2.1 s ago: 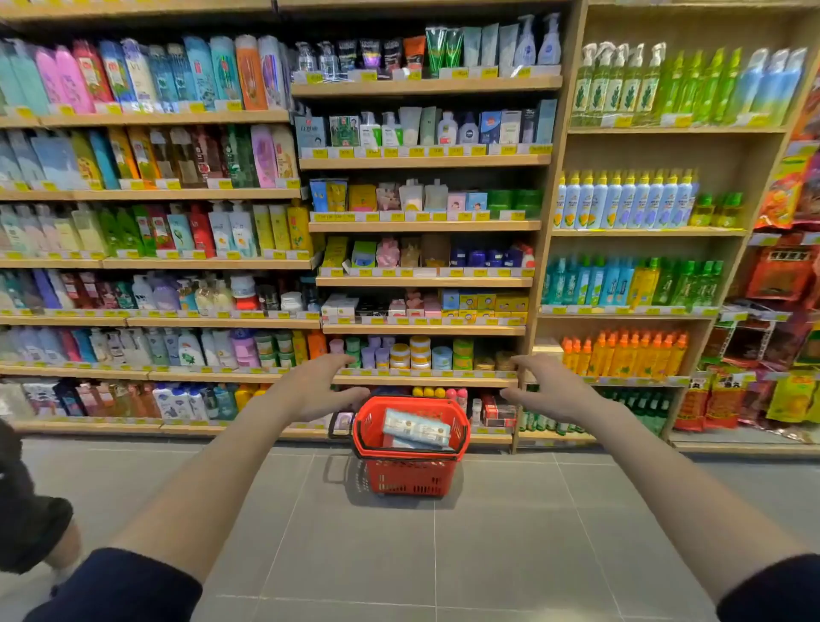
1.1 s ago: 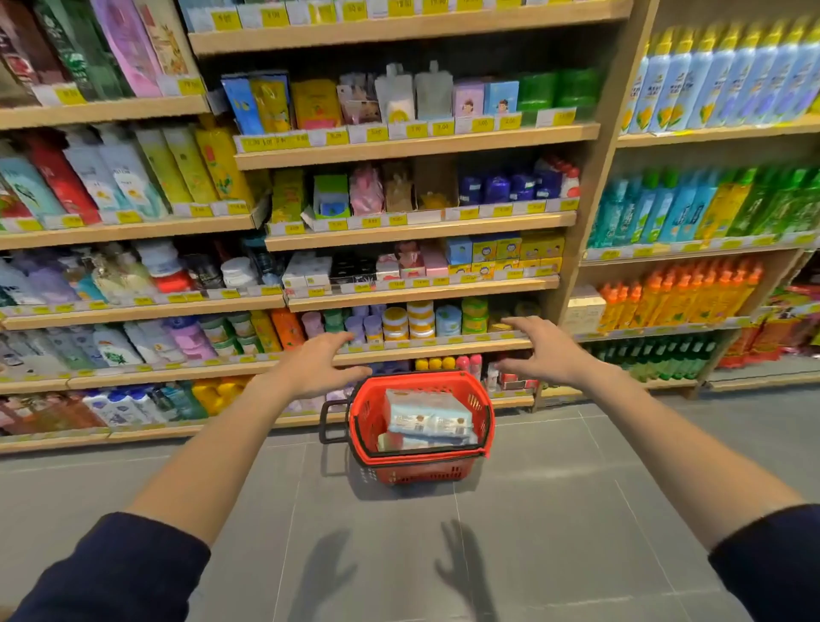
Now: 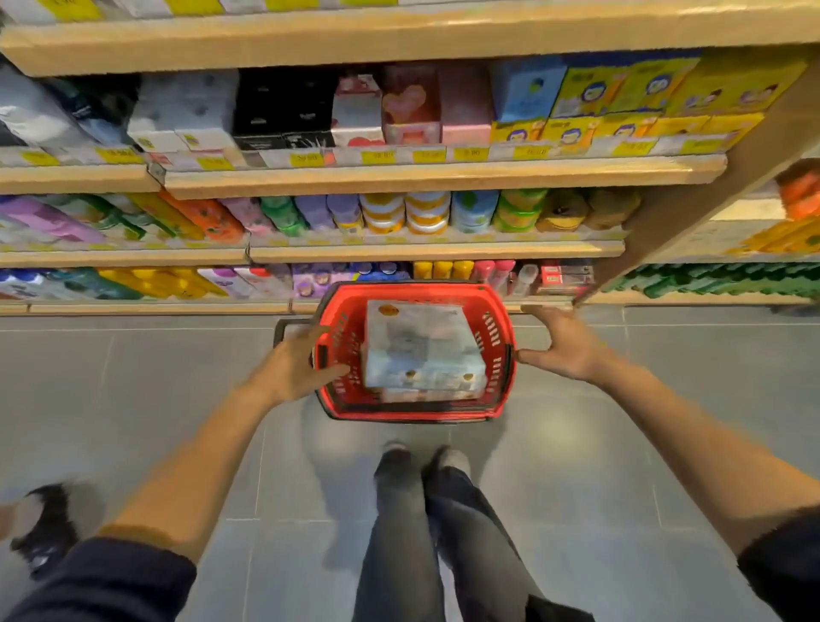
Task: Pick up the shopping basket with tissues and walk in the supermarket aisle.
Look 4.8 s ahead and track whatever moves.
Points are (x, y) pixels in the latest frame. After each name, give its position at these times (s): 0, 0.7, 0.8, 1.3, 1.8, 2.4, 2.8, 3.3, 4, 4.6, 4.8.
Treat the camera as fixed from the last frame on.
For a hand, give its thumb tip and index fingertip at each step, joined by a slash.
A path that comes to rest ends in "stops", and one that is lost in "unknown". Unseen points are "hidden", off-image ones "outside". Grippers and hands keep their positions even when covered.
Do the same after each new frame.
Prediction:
red shopping basket: (414, 351) (412, 362) (411, 364) (412, 366) (411, 356) (336, 320) (163, 384) outside outside outside outside
blue tissue pack: (422, 346) (421, 351) (420, 354) (419, 356) (415, 344) (321, 298) (83, 374) outside outside outside outside
blue tissue pack: (425, 395) hidden hidden hidden hidden (354, 419) (149, 516) outside outside outside outside
left hand: (344, 369)/(329, 329) (334, 361)/(326, 330) (334, 360)/(324, 326) (328, 362)/(321, 326) (303, 353)/(293, 312) (65, 383)/(4, 309) outside outside outside outside outside
right hand: (519, 357)/(521, 316) (493, 355)/(505, 323) (490, 355)/(499, 322) (492, 353)/(502, 319) (510, 329)/(510, 291) (499, 232)/(483, 133) (285, 206)/(198, 86) outside outside outside outside

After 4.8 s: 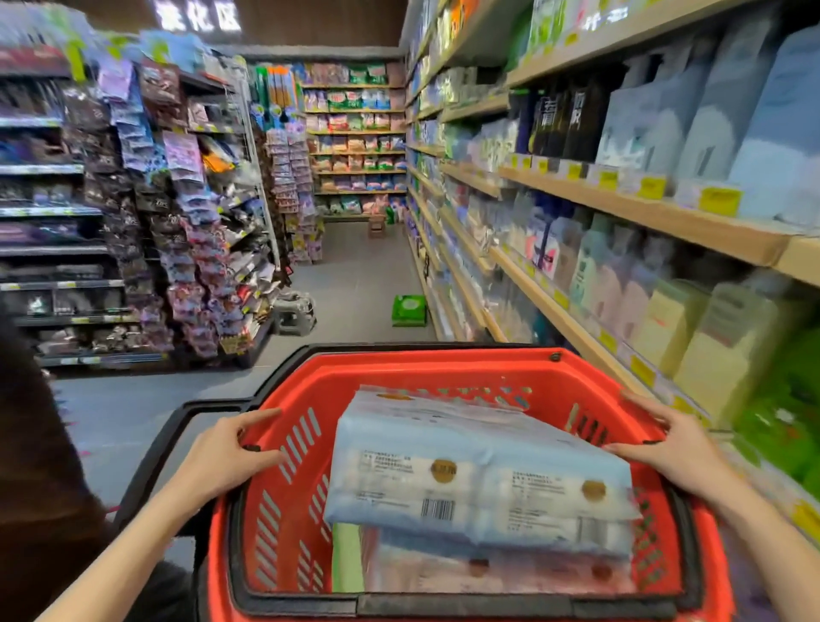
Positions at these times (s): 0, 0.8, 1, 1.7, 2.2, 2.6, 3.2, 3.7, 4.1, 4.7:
red shopping basket: (464, 494) (377, 328) (359, 310) (318, 254) (312, 235) (340, 236) (369, 252) (373, 290) (386, 320) (406, 338)
blue tissue pack: (479, 472) (378, 292) (362, 273) (322, 226) (313, 213) (339, 215) (366, 229) (373, 266) (386, 297) (408, 316)
blue tissue pack: (493, 571) (387, 323) (367, 301) (329, 245) (314, 230) (339, 231) (354, 239) (355, 267) (368, 293) (391, 312)
left hand: (287, 459)/(285, 410) (292, 297)/(283, 280) (284, 274)/(276, 258) (267, 224)/(259, 214) (270, 204)/(268, 195) (303, 210)/(307, 201) (347, 222)/(353, 219) (369, 256)/(379, 255) (384, 286)/(396, 284) (408, 301)/(416, 300)
right hand: (591, 457)/(610, 394) (428, 280)/(440, 260) (414, 265)/(423, 246) (364, 221)/(370, 206) (345, 213)/(360, 205) (370, 218)/(382, 210) (381, 236)/(399, 231) (373, 277)/(391, 276) (385, 308)/(403, 307) (414, 329)/(429, 328)

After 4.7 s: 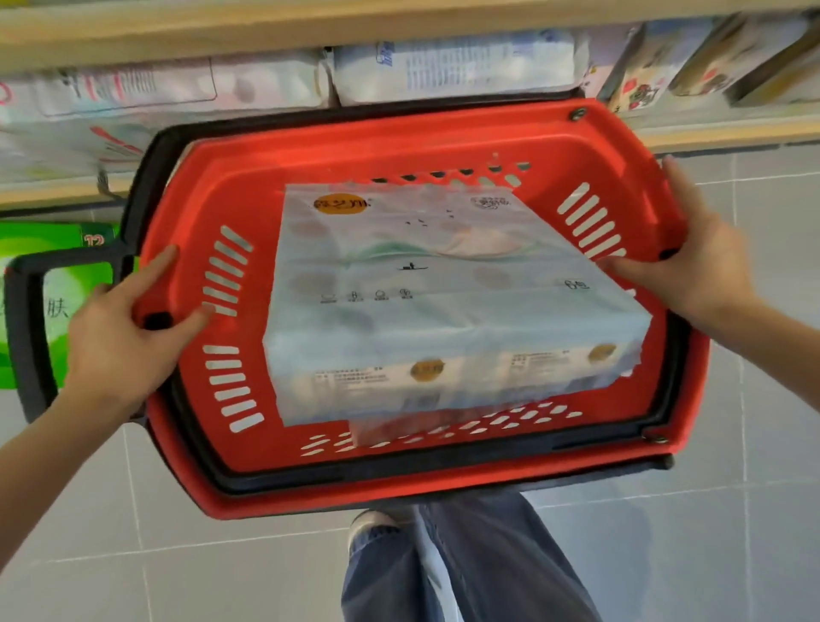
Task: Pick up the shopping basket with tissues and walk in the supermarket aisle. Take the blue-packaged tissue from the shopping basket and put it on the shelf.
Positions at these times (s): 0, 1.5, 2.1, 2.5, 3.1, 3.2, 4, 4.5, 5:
red shopping basket: (420, 308) (400, 316) (400, 316) (400, 316) (400, 316) (400, 316) hidden hidden hidden
blue tissue pack: (442, 301) (424, 284) (431, 289) (427, 297) (553, 272) hidden hidden hidden hidden
left hand: (209, 304)/(159, 245) (217, 258)/(181, 194) (361, 271)/(314, 190) (356, 262)/(312, 189) unknown
right hand: (605, 259)/(667, 153) (604, 220)/(676, 125) (494, 283)/(506, 207) (497, 285)/(504, 210) outside unknown

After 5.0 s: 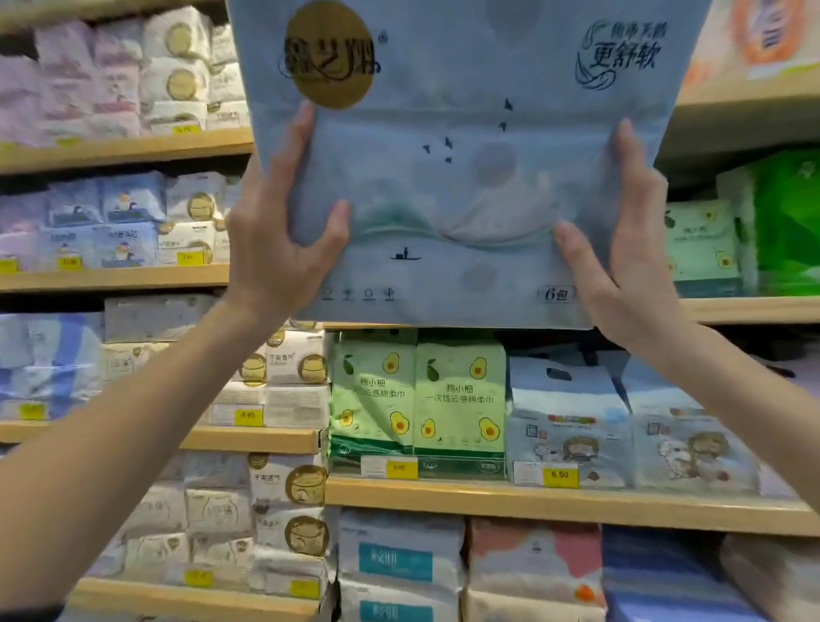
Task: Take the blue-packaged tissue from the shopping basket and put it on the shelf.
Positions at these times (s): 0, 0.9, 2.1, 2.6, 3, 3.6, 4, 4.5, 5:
blue tissue pack: (461, 154) (389, 147) (414, 239) (424, 246) (427, 251) (430, 255) (431, 255) (434, 249) (434, 249)
left hand: (336, 191)/(292, 110) (335, 172)/(306, 125) (378, 242)/(363, 196) (390, 247)/(373, 204) (401, 263)/(377, 211) (403, 270)/(381, 219) (403, 269)/(382, 227) (394, 267)/(384, 228) (402, 286)/(388, 260)
right hand: (561, 220)/(616, 135) (451, 173)/(481, 106) (466, 245)/(484, 202) (471, 248)/(482, 207) (470, 263)/(480, 213) (474, 275)/(478, 227) (478, 275)/(479, 228) (485, 271)/(492, 226) (526, 295)/(529, 263)

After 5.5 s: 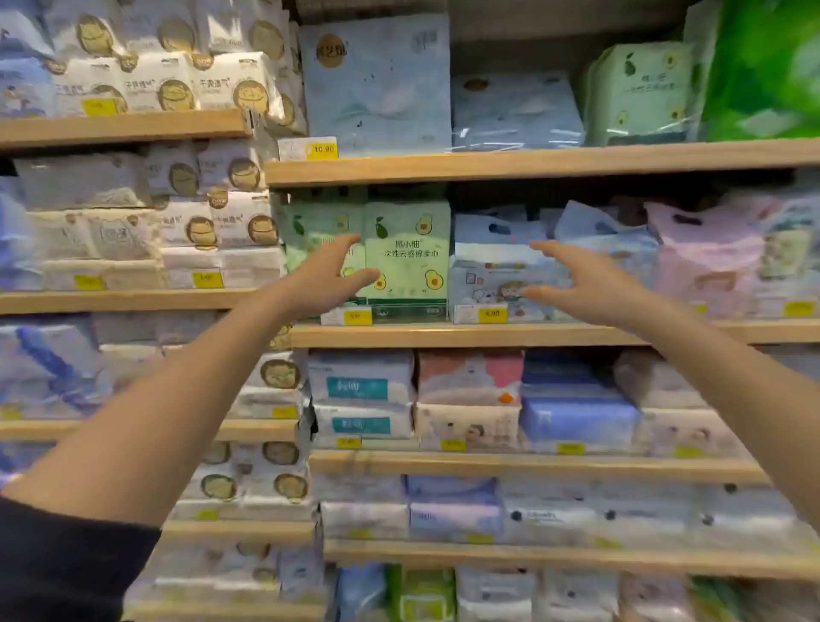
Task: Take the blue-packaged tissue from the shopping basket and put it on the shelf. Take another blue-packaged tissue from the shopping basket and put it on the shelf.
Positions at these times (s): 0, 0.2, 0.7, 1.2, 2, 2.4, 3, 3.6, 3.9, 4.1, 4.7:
blue tissue pack: hidden hidden outside outside outside outside outside outside outside outside (551, 539)
left hand: (382, 269)/(361, 233) (383, 356)/(363, 310) (428, 592)/(407, 504) outside/(474, 592) outside outside outside outside outside outside (502, 574)/(474, 484)
right hand: (521, 287)/(528, 239) (554, 398)/(560, 333) outside/(665, 537) outside/(694, 621) outside outside outside outside outside outside (603, 570)/(605, 485)

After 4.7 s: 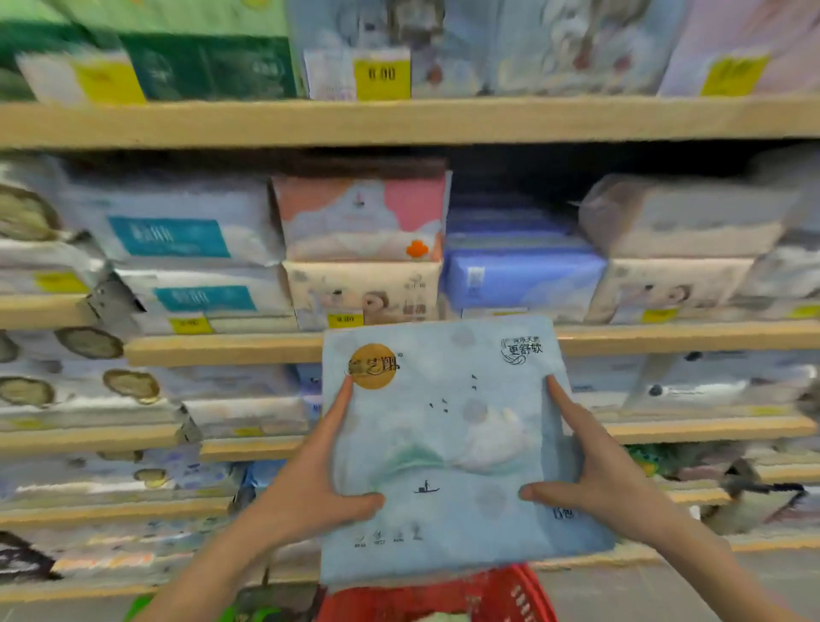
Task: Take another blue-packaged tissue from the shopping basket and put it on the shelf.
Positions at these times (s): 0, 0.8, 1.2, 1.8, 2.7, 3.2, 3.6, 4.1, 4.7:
blue tissue pack: (455, 449) hidden hidden hidden outside outside outside outside outside

